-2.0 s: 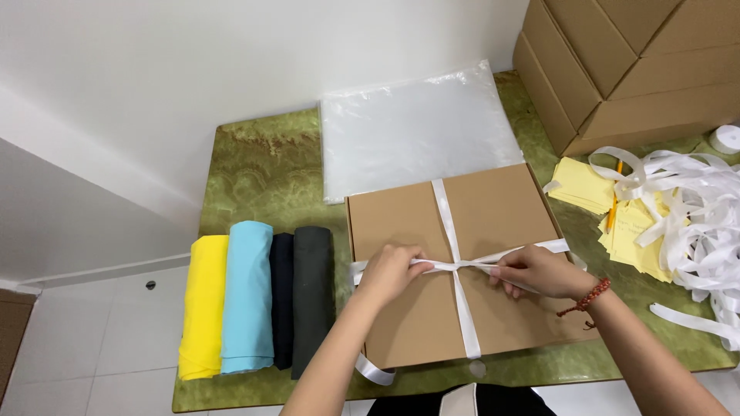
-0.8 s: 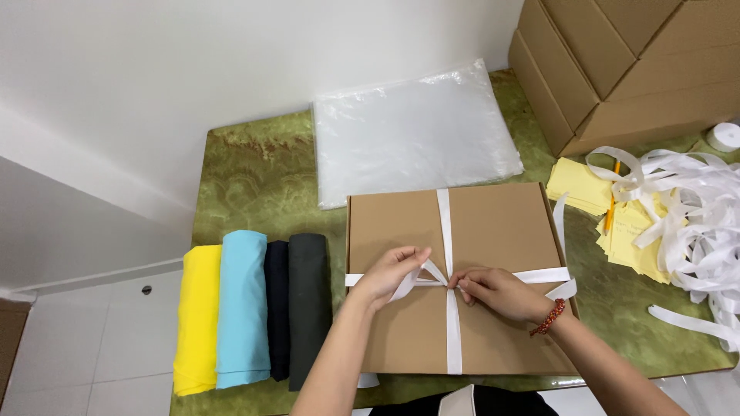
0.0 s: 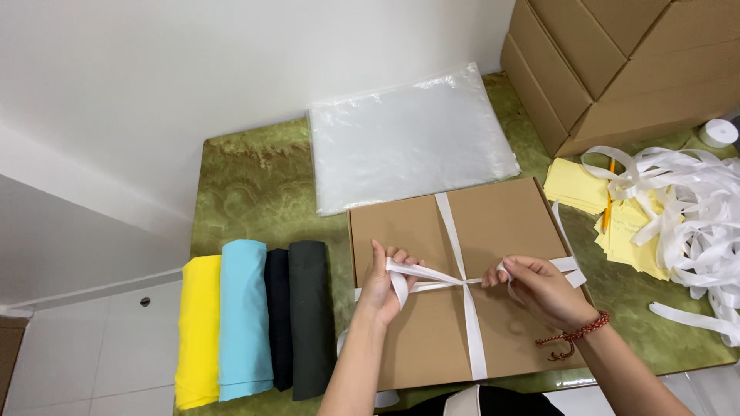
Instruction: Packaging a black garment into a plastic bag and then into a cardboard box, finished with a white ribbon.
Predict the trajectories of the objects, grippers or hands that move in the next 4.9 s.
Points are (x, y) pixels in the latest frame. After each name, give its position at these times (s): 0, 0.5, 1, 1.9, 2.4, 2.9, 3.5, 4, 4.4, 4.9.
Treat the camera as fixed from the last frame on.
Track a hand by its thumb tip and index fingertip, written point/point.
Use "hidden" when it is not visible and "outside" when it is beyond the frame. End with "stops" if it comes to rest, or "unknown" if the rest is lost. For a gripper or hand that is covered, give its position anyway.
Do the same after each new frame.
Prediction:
white ribbon length: (461, 282) (461, 285) (461, 291) (466, 291) (470, 289) (482, 304) (479, 289) (480, 287) stops
left hand: (371, 238)/(389, 261) (361, 244)/(377, 271) (397, 247)/(403, 250) (466, 305)/(480, 281) (469, 284)/(468, 294) (477, 313)/(486, 313) (465, 307)/(480, 293) (464, 298)/(474, 290) (467, 294)/(472, 292) (474, 295)/(481, 287)
right hand: (501, 256)/(497, 280) (514, 248)/(507, 273) (498, 277)/(480, 263) (481, 301)/(452, 285) (487, 307)/(480, 282) (502, 286)/(493, 276) (488, 289)/(480, 286) (491, 281)/(485, 277) (488, 279)/(489, 263) (507, 269)/(506, 266)

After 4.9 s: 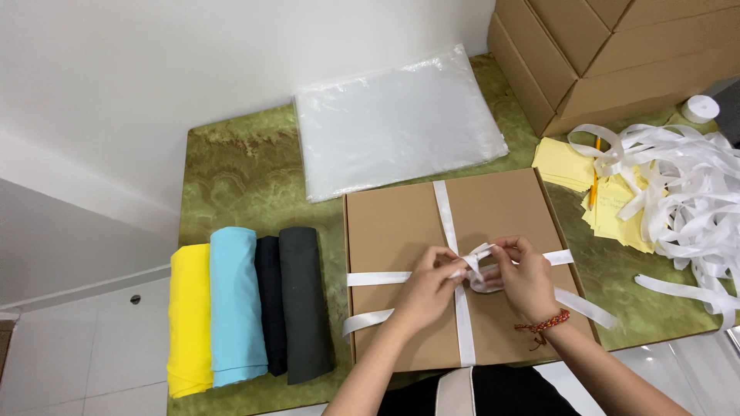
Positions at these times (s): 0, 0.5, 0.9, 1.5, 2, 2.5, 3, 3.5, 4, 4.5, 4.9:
left hand: (462, 276)/(469, 268) (381, 257)/(384, 271) (378, 257)/(381, 270) (432, 327)/(434, 314) (426, 295)/(431, 286) (472, 310)/(459, 290) (468, 276)/(457, 266) (466, 265)/(463, 267) (465, 271)/(461, 263) (455, 258)/(465, 251) (412, 289)/(414, 256)
right hand: (495, 250)/(494, 247) (567, 238)/(564, 239) (573, 234)/(569, 235) (498, 258)/(501, 234) (473, 250)/(472, 245) (500, 294)/(507, 296) (496, 266)/(511, 256) (482, 298)/(485, 305) (497, 293)/(508, 308) (522, 266)/(524, 263) (475, 266)/(470, 258)

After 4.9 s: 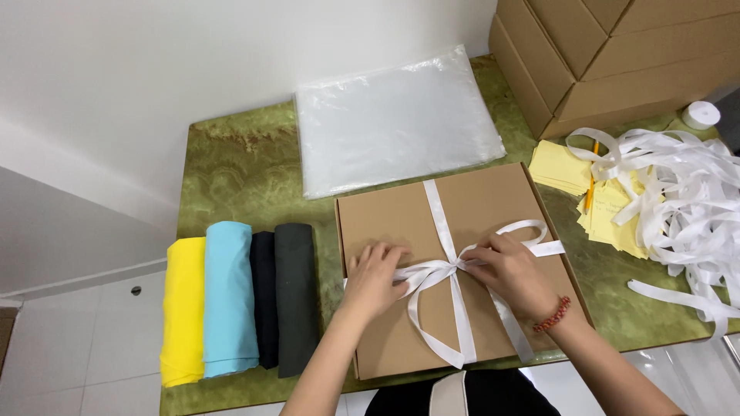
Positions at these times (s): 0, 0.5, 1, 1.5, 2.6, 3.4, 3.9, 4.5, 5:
yellow pencil: (592, 178) (592, 178) (592, 178) (592, 178) (605, 174) (675, 170) (674, 184) (657, 175) (634, 195)
yellow sticky note pad: (561, 168) (561, 168) (561, 168) (561, 168) (561, 168) (550, 171) (556, 171) (574, 160) (567, 164)
left hand: (405, 288)/(408, 255) (396, 232)/(390, 222) (404, 270)/(387, 242) (449, 268)/(446, 252) (590, 204)/(590, 202) (570, 197)/(568, 182) (576, 184)/(573, 186) (554, 185)/(529, 168) (536, 181)/(528, 173)
right hand: (468, 267)/(463, 258) (457, 270)/(461, 268) (454, 275)/(464, 263) (526, 270)/(530, 265) (586, 202)/(597, 211) (670, 189)/(677, 201) (656, 231)/(656, 245) (612, 172)/(597, 164) (598, 179)/(588, 176)

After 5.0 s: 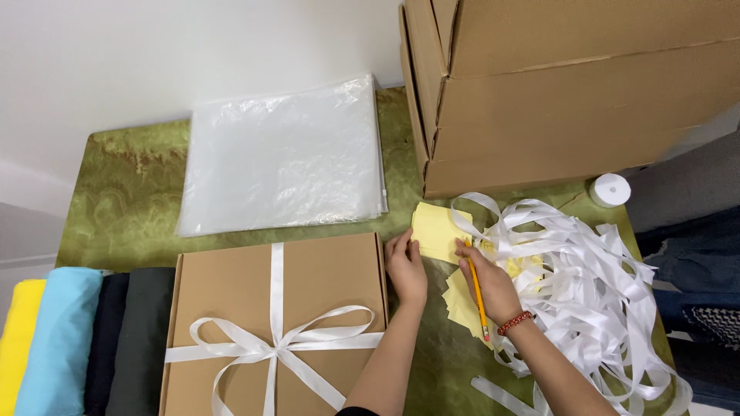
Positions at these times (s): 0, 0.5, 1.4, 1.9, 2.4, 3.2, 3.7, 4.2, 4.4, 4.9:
yellow pencil: (478, 292) (484, 288) (483, 286) (494, 287) (487, 288) (483, 275) (511, 281) (365, 289) (356, 288) (391, 315)
single yellow sticky note: hidden hidden hidden hidden hidden (431, 235) (430, 260) (326, 270) (325, 270) (357, 269)
yellow sticky note pad: (442, 232) (442, 235) (440, 235) (442, 233) (440, 232) (416, 247) (416, 241) stops
left hand: (415, 243)/(409, 232) (411, 241)/(410, 235) (419, 241)/(415, 245) (415, 240)/(414, 237) (428, 230)/(426, 232) (422, 236)/(417, 246) (410, 243)/(402, 228) (267, 267)/(266, 256) (260, 280)/(257, 265) (323, 303)/(327, 282)
right hand: (461, 259)/(456, 251) (463, 256)/(457, 250) (464, 254)/(457, 248) (475, 251)/(466, 242) (472, 257)/(464, 248) (456, 243)/(463, 243) (459, 252)/(471, 251) (347, 257)/(355, 252) (347, 261)/(354, 257) (383, 275)/(393, 276)

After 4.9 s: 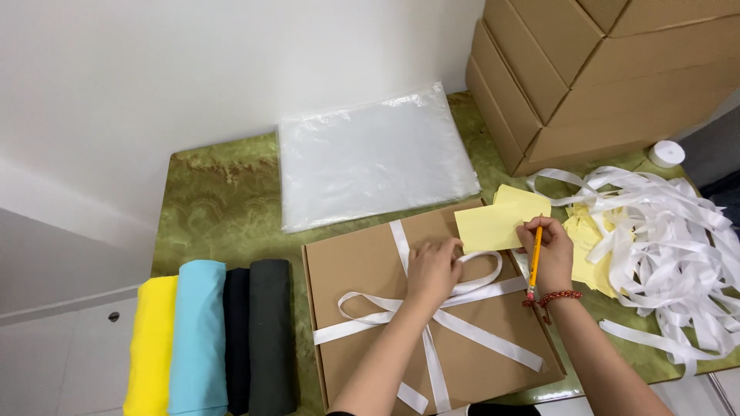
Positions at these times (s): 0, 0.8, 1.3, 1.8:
yellow pencil: (535, 260) (491, 259) (502, 240) (493, 248)
single yellow sticky note: (489, 228) (462, 236) (452, 235) (452, 235)
left hand: (459, 264)/(460, 245) (425, 227)/(410, 205) stops
right hand: (519, 227)/(528, 227) (491, 236)/(491, 231) (444, 223)/(442, 217) (441, 240)/(437, 234)

